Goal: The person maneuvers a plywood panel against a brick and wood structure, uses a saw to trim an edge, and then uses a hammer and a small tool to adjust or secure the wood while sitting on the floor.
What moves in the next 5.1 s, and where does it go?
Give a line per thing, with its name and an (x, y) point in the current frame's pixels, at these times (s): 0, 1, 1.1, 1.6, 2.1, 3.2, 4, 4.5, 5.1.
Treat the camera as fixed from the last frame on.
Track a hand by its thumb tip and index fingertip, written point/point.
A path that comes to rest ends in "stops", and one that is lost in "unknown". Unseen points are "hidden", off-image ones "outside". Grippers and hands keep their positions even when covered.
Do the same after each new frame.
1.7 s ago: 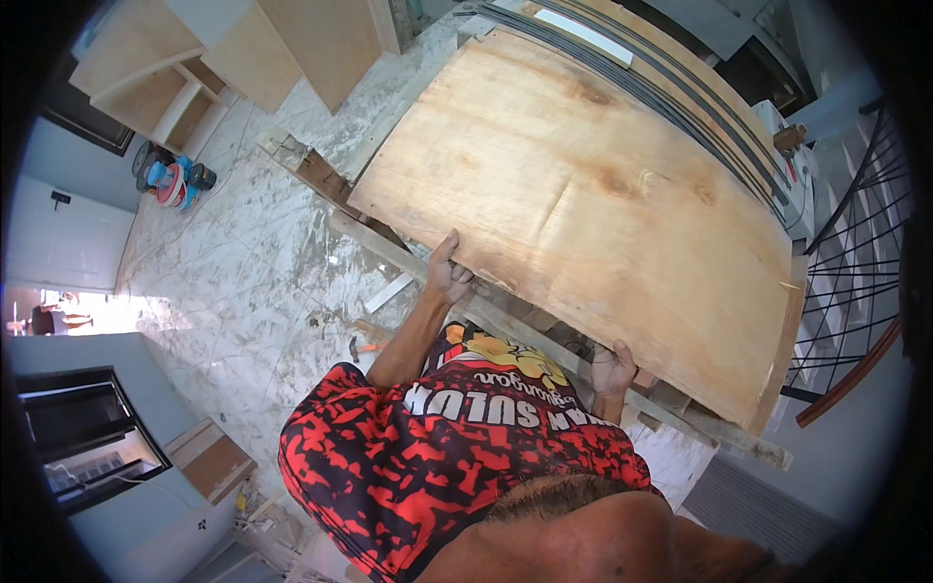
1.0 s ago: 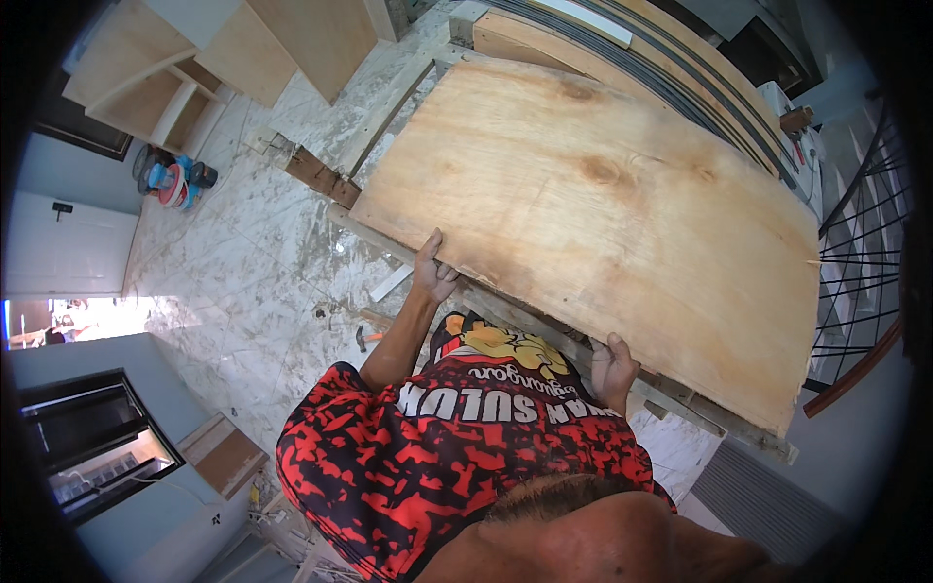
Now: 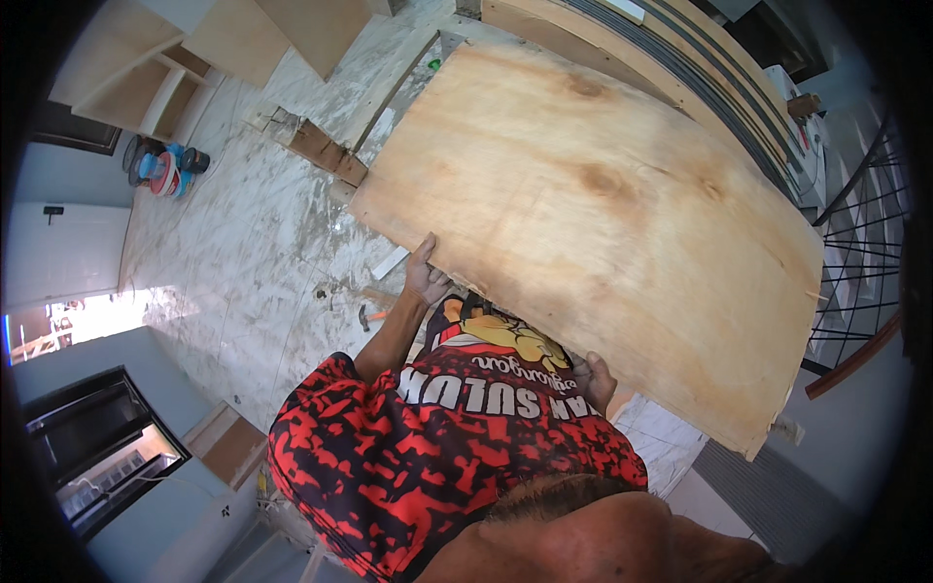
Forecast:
large plywood panel: (590, 226) (601, 229) (599, 231) (595, 234) (631, 243) (567, 226) (562, 217) (588, 225) (626, 240)
left hand: (429, 233)/(448, 247) (424, 230)/(442, 241) (418, 229)/(436, 240) (416, 227)/(426, 246) (405, 233)/(417, 229) (411, 124)/(402, 125) (415, 123)/(407, 139) (430, 113)/(418, 125) (419, 112)/(406, 115)
right hand: (593, 356)/(560, 344) (572, 339)/(573, 321) (568, 340)/(572, 321) (638, 395)/(624, 388) (723, 340)/(737, 338) (727, 356)/(741, 355) (720, 370)/(730, 374) (710, 366)/(718, 360) (710, 353)/(722, 353)

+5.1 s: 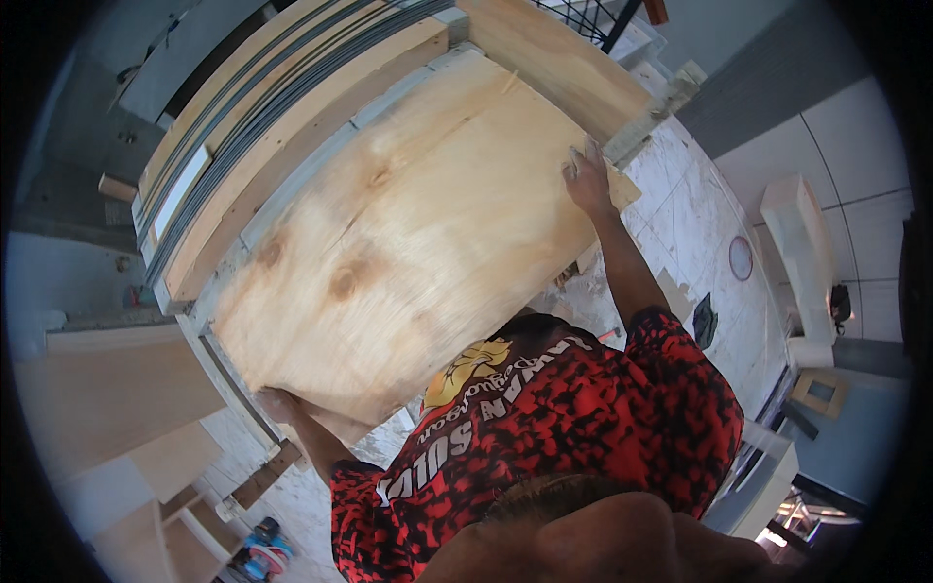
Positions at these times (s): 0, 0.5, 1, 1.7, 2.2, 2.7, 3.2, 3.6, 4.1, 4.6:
large plywood panel: (408, 248) (427, 226) (454, 203) (457, 197) (447, 206) (419, 234) (390, 259) (392, 285) (381, 302) (379, 300)
left hand: (264, 384)/(266, 390) (424, 236)/(414, 226) (577, 160)/(582, 149) (575, 165)/(576, 161) (567, 282)/(570, 273) (503, 273)/(498, 265) (438, 299)/(426, 285) (460, 296)/(455, 287) (311, 411)/(309, 408) (295, 411)/(301, 411)
right hand: (569, 166)/(576, 149) (608, 181)/(611, 171) (594, 184)/(597, 178) (593, 184)/(601, 181) (603, 178)/(602, 176) (623, 187)/(621, 182) (600, 182)/(607, 169) (608, 182)/(617, 165) (611, 179)/(620, 164) (619, 175)/(626, 159)

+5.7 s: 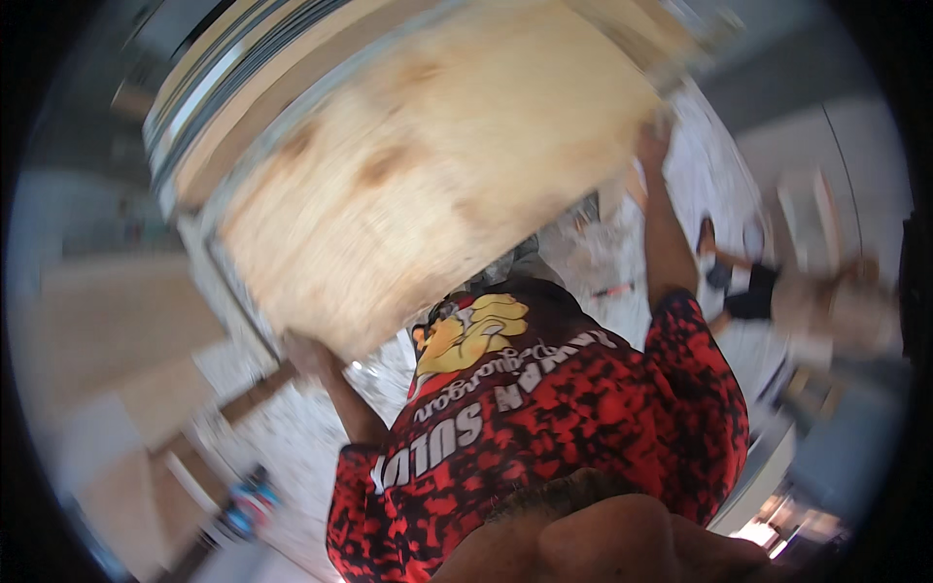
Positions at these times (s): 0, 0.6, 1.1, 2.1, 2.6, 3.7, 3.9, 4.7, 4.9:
large plywood panel: (430, 175) (453, 114) (472, 78) (485, 16) (489, 24) (490, 111) (485, 114) (466, 135) (454, 128)
hand saw: hidden (512, 203) (512, 203) (502, 201) (491, 211) (722, 273) (755, 304) (666, 122) (649, 111)
left hand: (300, 328)/(292, 329) (413, 155)/(408, 141) (462, 94)/(450, 83) (468, 125)/(451, 109) (463, 131)/(446, 117) (505, 113)/(505, 103) (553, 82)/(553, 71) (626, 64)/(618, 60) (639, 77)/(632, 75)
right hand: (639, 131)/(646, 120) (531, 370)/(531, 371) (587, 325)/(588, 323) (515, 186)/(519, 180) (502, 199)/(507, 195) (722, 311)/(736, 303) (754, 382)/(767, 371) (640, 212)/(677, 194) (624, 203)/(662, 188)

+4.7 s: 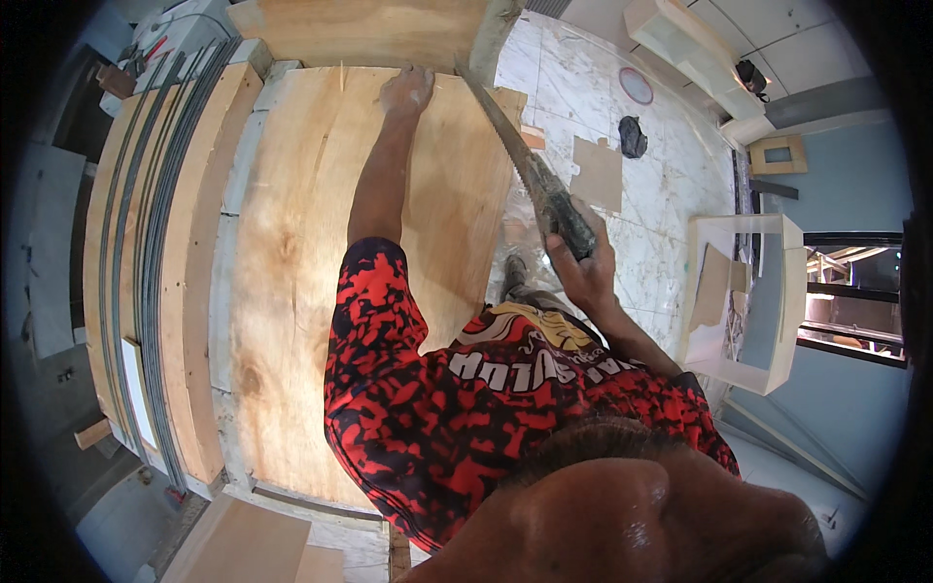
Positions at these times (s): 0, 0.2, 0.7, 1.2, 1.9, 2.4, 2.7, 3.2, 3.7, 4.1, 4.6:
large plywood panel: (357, 248) (342, 250) (355, 256) (360, 277) (376, 307) (377, 285) (372, 257) (361, 268) (364, 277) (366, 274) (375, 257)
hand saw: (536, 172) (487, 177) (466, 197) (479, 186) (560, 150) (429, 193) (395, 222) (386, 229) stops
left hand: (432, 71)/(422, 70) (452, 73)/(443, 73) (439, 72)/(432, 69) (298, 116)/(279, 115) (305, 104)/(298, 101) (285, 134)/(276, 136) (270, 152)/(267, 166) (271, 162)/(265, 169) (274, 162)/(266, 162) (267, 157)/(265, 172) (261, 153)/(257, 168)
right hand: (557, 240)/(577, 201) (540, 246)/(561, 205) (548, 253)/(573, 210) (580, 234)/(600, 191) (669, 240)/(655, 234) (562, 218)/(542, 209) (534, 221)/(517, 212) (528, 217)/(511, 213) (529, 219)/(512, 212) (527, 217)/(508, 214) (517, 221)/(500, 220)

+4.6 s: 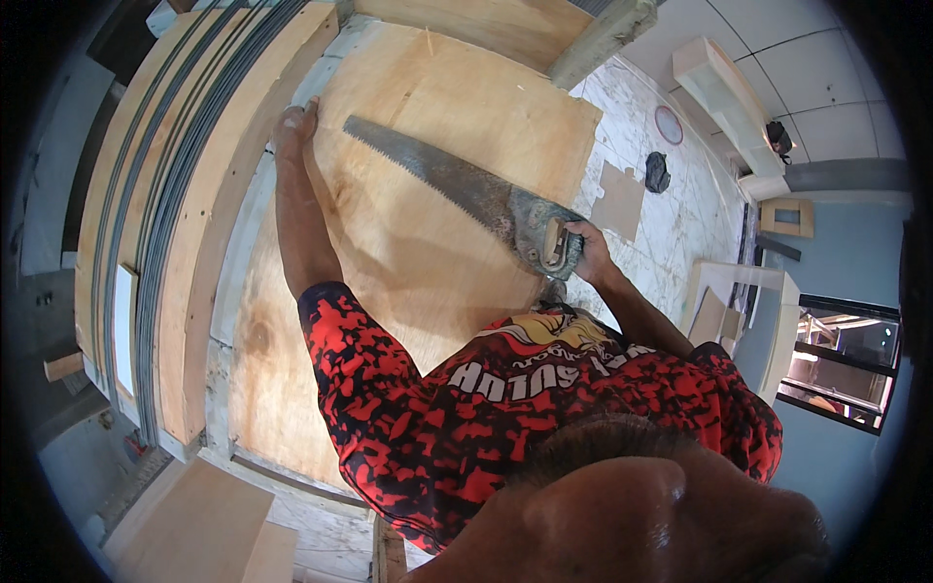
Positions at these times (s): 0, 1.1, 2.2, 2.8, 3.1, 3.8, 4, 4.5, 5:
large plywood panel: (408, 233) (415, 228) (395, 203) (392, 200) (392, 195) (385, 201) (397, 191) stops
hand saw: (481, 197) (474, 192) (635, 190) (631, 195) (630, 193) (622, 215) (627, 192) (622, 202) (622, 180)
left hand: (314, 100)/(303, 116) (297, 91)/(285, 112) (556, 63)/(544, 58) (549, 63)/(539, 59) (542, 66)/(530, 61) (533, 68)/(521, 67) (541, 69)/(528, 66) (541, 73)/(525, 69) (539, 64)/(521, 61)
right hand: (571, 225)/(552, 220) (568, 219)/(553, 211) (657, 249)/(667, 230) (644, 233)/(648, 212) (639, 249)/(653, 220) (638, 271)/(645, 244) (628, 251)/(645, 223) (628, 263)/(642, 234) (627, 235)/(642, 203)

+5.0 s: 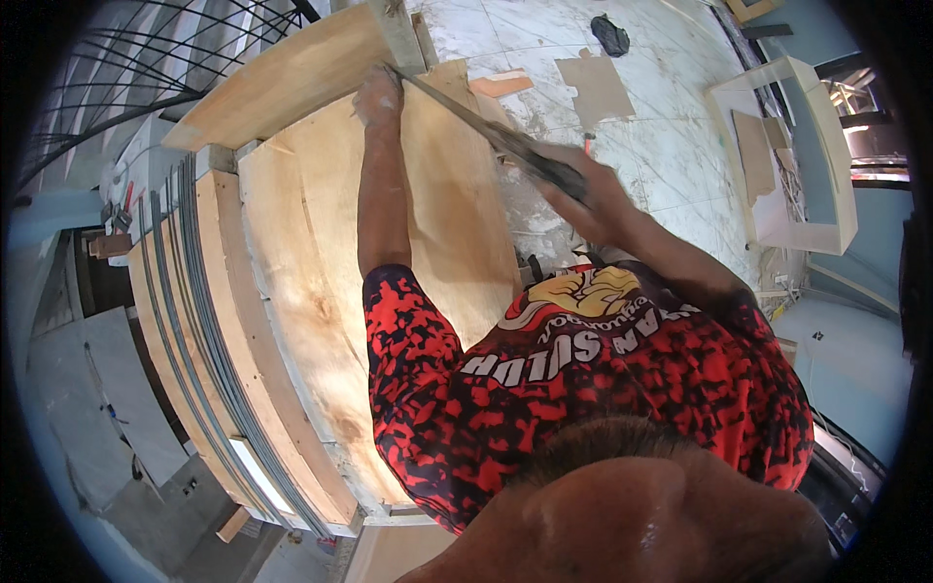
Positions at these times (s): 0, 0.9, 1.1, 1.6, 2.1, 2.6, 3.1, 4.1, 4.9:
large plywood panel: (372, 259) (377, 264) (386, 257) (399, 286) (387, 259) (287, 428) outside (776, 435) (661, 382)
hand saw: (503, 138) (612, 111) (683, 27) (558, 25) (540, 19) outside outside (320, 146) (494, 265)
left hand: (391, 67)/(379, 75) (377, 74)/(365, 80) (409, 98)/(398, 103) (467, 208)/(441, 187) (465, 236)/(434, 202) (433, 431)/(401, 475) unknown
right hand: (547, 186)/(541, 143) (712, 204)/(715, 150) (743, 111)/(749, 80) (582, 23)/(575, 12) (567, 17)/(558, 7) outside outside (371, 47)/(371, 75) (506, 178)/(442, 222)

